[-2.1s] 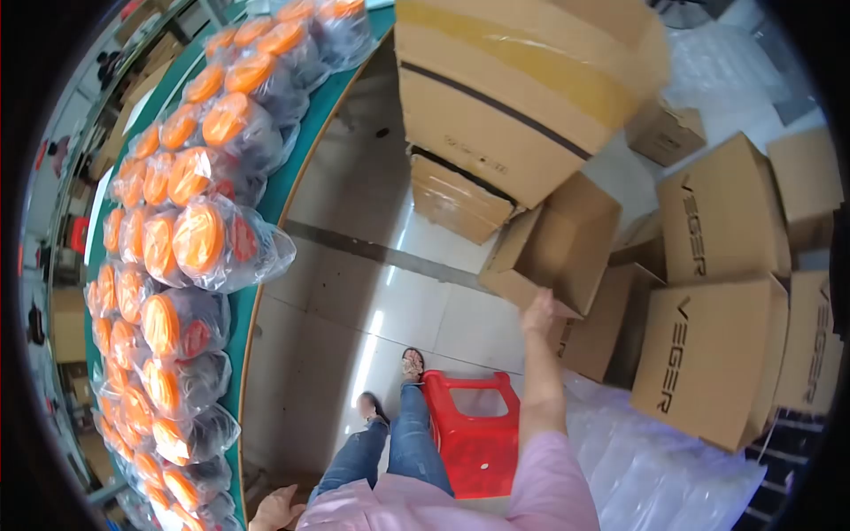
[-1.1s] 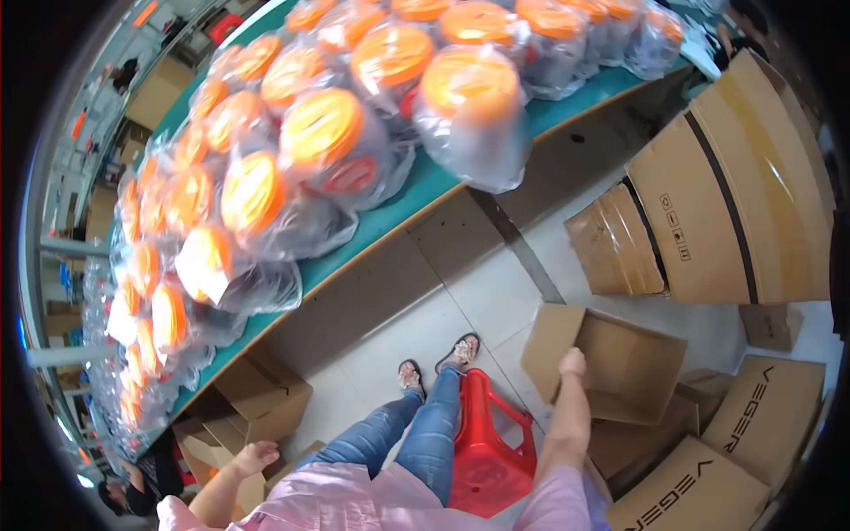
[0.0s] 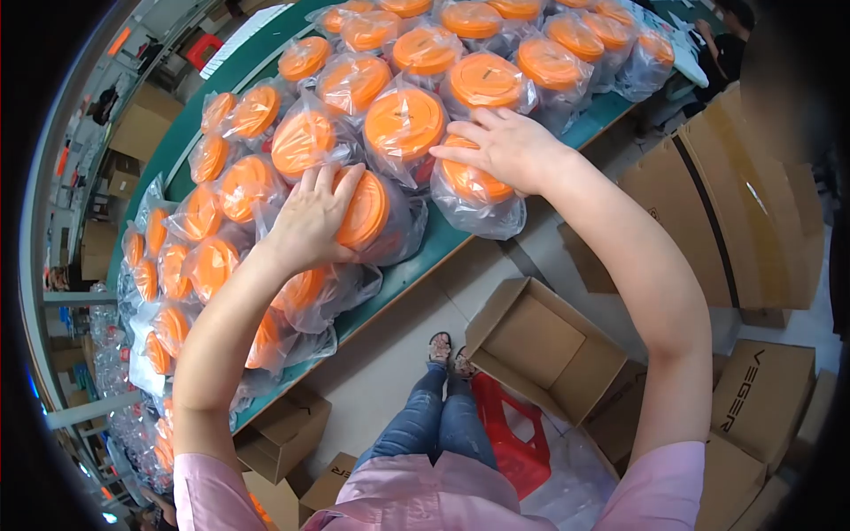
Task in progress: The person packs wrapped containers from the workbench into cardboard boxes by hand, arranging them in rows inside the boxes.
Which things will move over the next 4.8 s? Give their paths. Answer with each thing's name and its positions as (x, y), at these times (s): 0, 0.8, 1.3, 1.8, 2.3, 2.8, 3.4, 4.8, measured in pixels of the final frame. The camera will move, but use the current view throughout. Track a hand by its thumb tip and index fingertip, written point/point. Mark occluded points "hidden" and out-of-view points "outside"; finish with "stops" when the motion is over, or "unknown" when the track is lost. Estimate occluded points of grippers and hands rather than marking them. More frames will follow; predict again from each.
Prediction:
bagged container with orange lid: (478, 186) (541, 235) (604, 374) (556, 335) (517, 310) (541, 322) (511, 310) (524, 305)
bagged container with orange lid: (372, 216) (422, 277) (550, 362) (511, 333) (491, 337) (495, 340) (487, 346) (494, 342)
left hand: (347, 252)/(358, 169) (407, 322)/(447, 295) (540, 390)/(562, 392) (514, 350)/(527, 348) (501, 351)/(509, 343) (508, 344)/(507, 332) (499, 354)/(502, 347) (473, 371)/(472, 347)
right hand: (514, 179)/(445, 144) (563, 276)/(561, 219) (599, 401)/(632, 376) (551, 350)/(563, 328) (514, 321)/(524, 302) (538, 326)/(557, 324) (506, 324)/(520, 303) (525, 322)/(540, 310)

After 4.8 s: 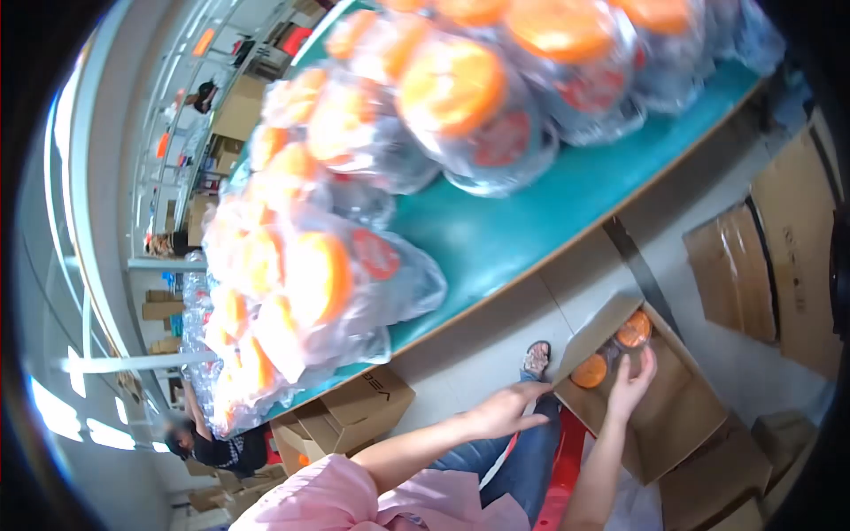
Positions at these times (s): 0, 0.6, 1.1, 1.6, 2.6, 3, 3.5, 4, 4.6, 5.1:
bagged container with orange lid: (356, 275) (345, 280) (388, 284) (685, 429) (652, 357) stops
bagged container with orange lid: (308, 339) (314, 330) (325, 351) (563, 451) (619, 384) stops
left hand: (539, 418)/(548, 387) (283, 372)/(272, 315) (303, 383)/(293, 334) (541, 492)/(571, 483) (615, 402)/(630, 382) (610, 389)/(612, 373) (618, 401)/(610, 383) (618, 384)/(621, 373) (637, 342)/(646, 334) (644, 377)/(655, 360)
right hand: (625, 360)/(646, 349) (321, 296)/(297, 295) (413, 294)/(335, 273) (672, 475)/(715, 443) (640, 369)/(665, 348) (648, 396)/(665, 393) (656, 377)/(674, 376) (666, 364)/(668, 359) (657, 364)/(672, 363) (648, 372)/(656, 372)

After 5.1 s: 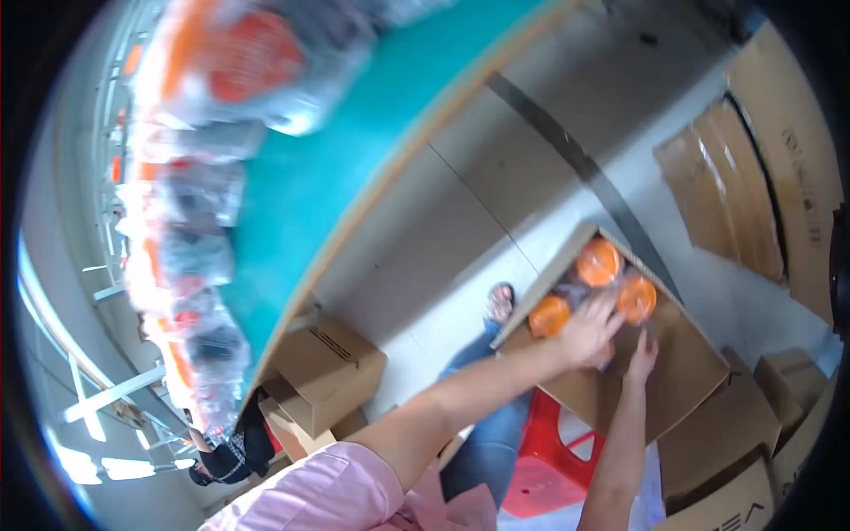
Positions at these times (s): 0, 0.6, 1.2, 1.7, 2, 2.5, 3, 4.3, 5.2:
bagged container with orange lid: (178, 258) (178, 258) (175, 282) (646, 518) (691, 437) (666, 339) (659, 326) (669, 332) (669, 332)
bagged container with orange lid: (195, 355) (195, 355) (203, 360) (400, 480) (603, 443) (624, 376) (625, 358) (622, 363) (628, 366)
left hand: (610, 330)/(623, 307) (166, 393)/(144, 374) (200, 388)/(164, 357) (356, 529)/(354, 514) (579, 485)/(617, 483) (627, 395)/(652, 381) (631, 372)/(646, 362) (629, 310)/(651, 300) (544, 336)/(564, 303)
right hand: (621, 319)/(634, 316) (154, 354)/(115, 309) (174, 301)/(141, 280) outside (668, 477)/(722, 455) (661, 356)/(676, 326) (652, 340)/(669, 311) (608, 383)/(630, 353) (608, 384)/(633, 359)

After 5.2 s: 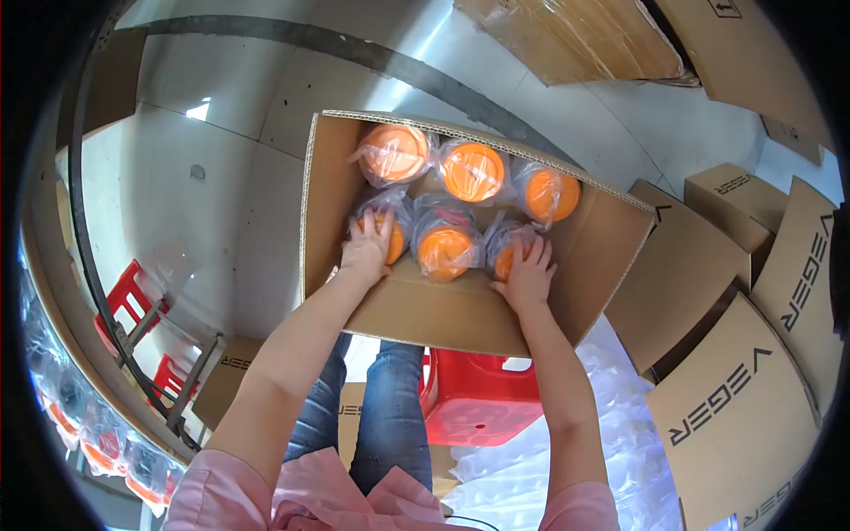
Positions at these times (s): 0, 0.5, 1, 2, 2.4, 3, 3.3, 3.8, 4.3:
left hand: (380, 268)/(384, 218) (378, 265)/(385, 212) (384, 265)/(382, 215) (398, 187)/(393, 127) (369, 364)/(382, 343) (329, 420)/(313, 381) stops
right hand: (497, 284)/(514, 243) (435, 265)/(419, 248) (444, 267)/(438, 234) (371, 427)/(380, 401) (366, 408)/(378, 385) (358, 401)/(376, 374) (362, 401)/(379, 375) unknown

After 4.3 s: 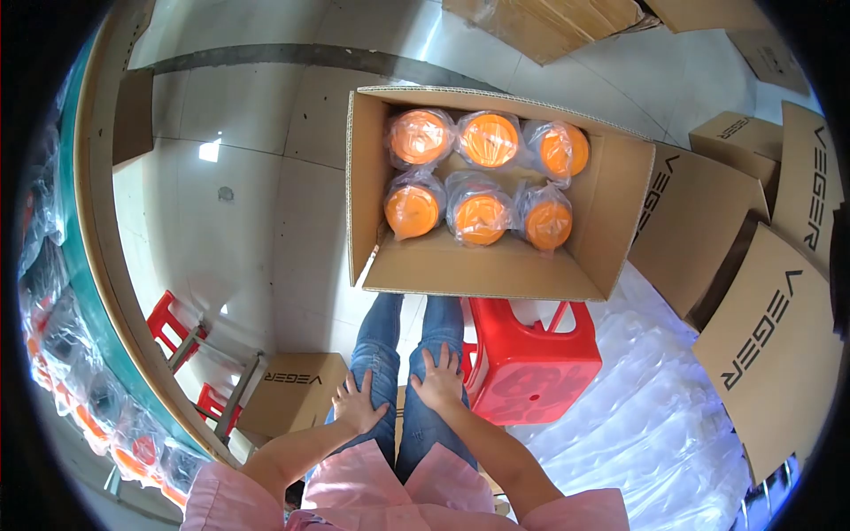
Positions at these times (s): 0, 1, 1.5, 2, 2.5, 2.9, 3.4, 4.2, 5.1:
bagged container with orange lid: (414, 206) (414, 206) (414, 206) (414, 206) (414, 206) (414, 206) (414, 206) (415, 177) (413, 177)
bagged container with orange lid: (481, 211) (481, 211) (481, 211) (481, 211) (481, 211) (481, 211) (481, 211) (480, 181) (481, 180)
bagged container with orange lid: (546, 219) (546, 219) (546, 219) (546, 219) (546, 219) (546, 219) (546, 219) (546, 219) (550, 194)

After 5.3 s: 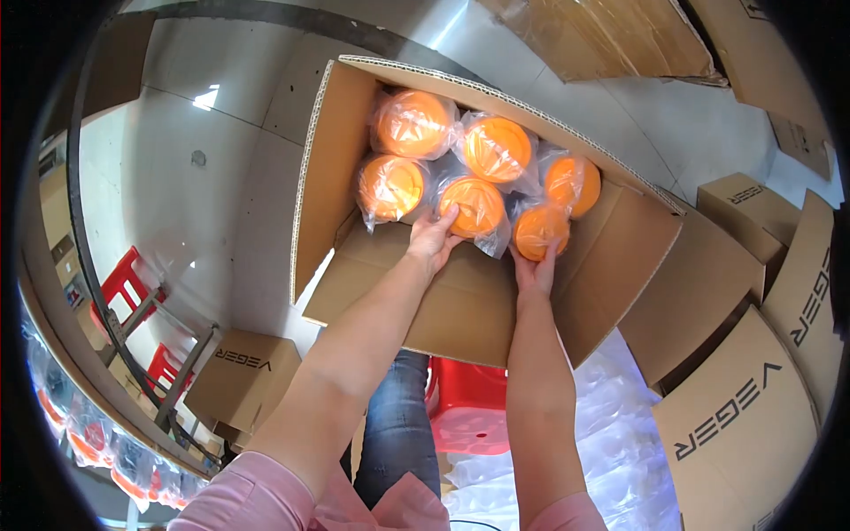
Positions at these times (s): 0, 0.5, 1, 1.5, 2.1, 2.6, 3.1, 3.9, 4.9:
bagged container with orange lid: (413, 125) (413, 125) (413, 125) (413, 125) (413, 125) (413, 125) (404, 123) (416, 169) (437, 187)
bagged container with orange lid: (392, 189) (393, 188) (390, 188) (390, 188) (390, 188) (390, 188) (383, 175) (326, 209) (326, 209)
bagged container with orange lid: (470, 207) (469, 210) (465, 210) (448, 219) (448, 219) (448, 219) (448, 219) (448, 219) hidden
left hand: (452, 206)/(447, 204) (403, 222)/(403, 223) (393, 290)/(397, 271) (340, 425)/(336, 401) (319, 429)/(307, 404) (361, 282)/(353, 263) (421, 192)/(375, 154) (377, 162)/(380, 170) (411, 174)/(399, 184)
right hand: (561, 234)/(544, 225) (503, 224)/(482, 229) (487, 220)/(470, 227) (351, 280)/(370, 260) (378, 421)/(388, 399) (468, 278)/(472, 257) (425, 149)/(394, 117) (423, 185)/(400, 164) (450, 235)/(420, 196)

